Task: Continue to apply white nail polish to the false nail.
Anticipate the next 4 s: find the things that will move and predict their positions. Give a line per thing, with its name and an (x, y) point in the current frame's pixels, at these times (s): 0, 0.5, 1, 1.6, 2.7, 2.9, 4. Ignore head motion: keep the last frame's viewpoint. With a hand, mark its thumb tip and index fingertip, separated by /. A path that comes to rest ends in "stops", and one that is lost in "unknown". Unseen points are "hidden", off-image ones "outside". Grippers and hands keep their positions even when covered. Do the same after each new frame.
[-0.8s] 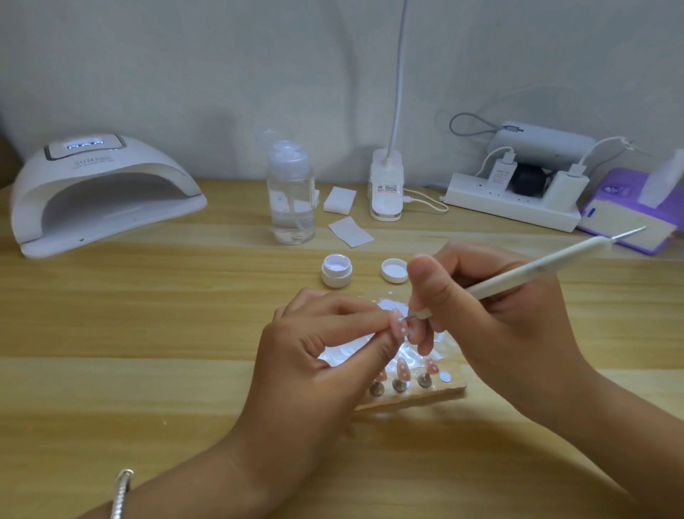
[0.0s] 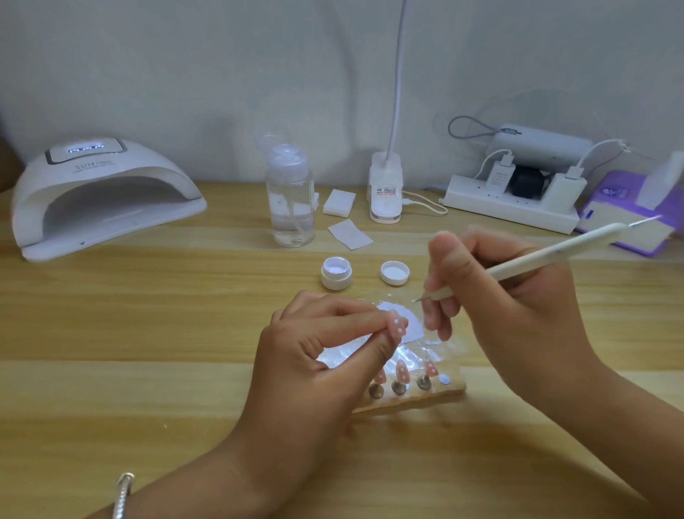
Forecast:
white dotting pen: (534, 260) (463, 274) (481, 262) (524, 277) (514, 279) (514, 279) (541, 243)
pink polka-dot false nail: (397, 325) (379, 310) (383, 314) (399, 329) (400, 331) (399, 332) (396, 325)
left hand: (408, 328)/(413, 305) (389, 321)/(399, 313) (393, 326)/(403, 317) (411, 332)/(420, 310) (415, 335)/(423, 310) (411, 335)/(422, 309) (416, 335)/(414, 321)
right hand: (434, 233)/(434, 292) (415, 254)/(412, 299) (432, 237)/(417, 282) (442, 245)/(431, 303) (425, 253)/(418, 304) (426, 252)/(420, 303) (476, 210)/(456, 256)

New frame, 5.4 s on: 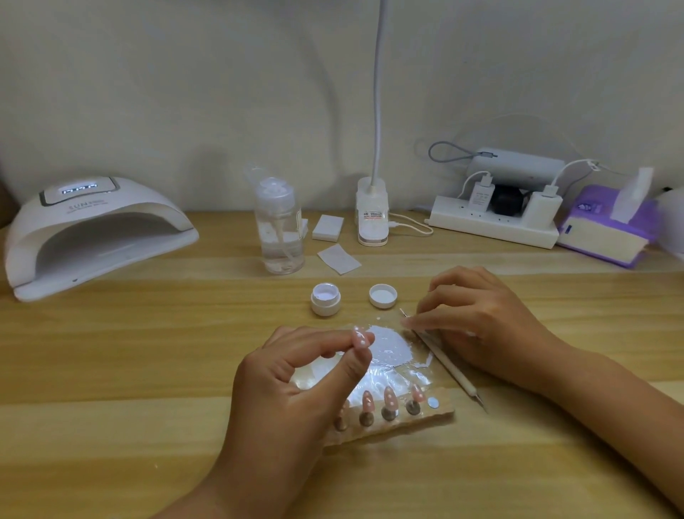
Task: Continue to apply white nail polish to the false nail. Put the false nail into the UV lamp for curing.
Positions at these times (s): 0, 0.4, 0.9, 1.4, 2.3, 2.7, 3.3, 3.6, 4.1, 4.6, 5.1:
pink polka-dot false nail: (360, 340) (370, 353) (400, 343) (440, 393) hidden hidden hidden hidden hidden hidden hidden
wooden holder with false nails: (388, 415) (388, 415) (388, 415) (394, 417) outside outside (680, 280) outside (666, 268) outside hidden
left hand: (375, 357)/(382, 345) (396, 360)/(385, 338) (416, 402)/(382, 326) (382, 457)/(360, 397) outside/(638, 297) (616, 241)/(614, 272) outside/(647, 290) (680, 280)/(644, 279) (650, 271)/(617, 256) (633, 272)/(611, 242) (636, 270)/(612, 239)
right hand: (427, 327)/(407, 319) (377, 373)/(362, 319) (397, 360)/(387, 331) (443, 414)/(433, 382) outside outside outside outside outside outside outside

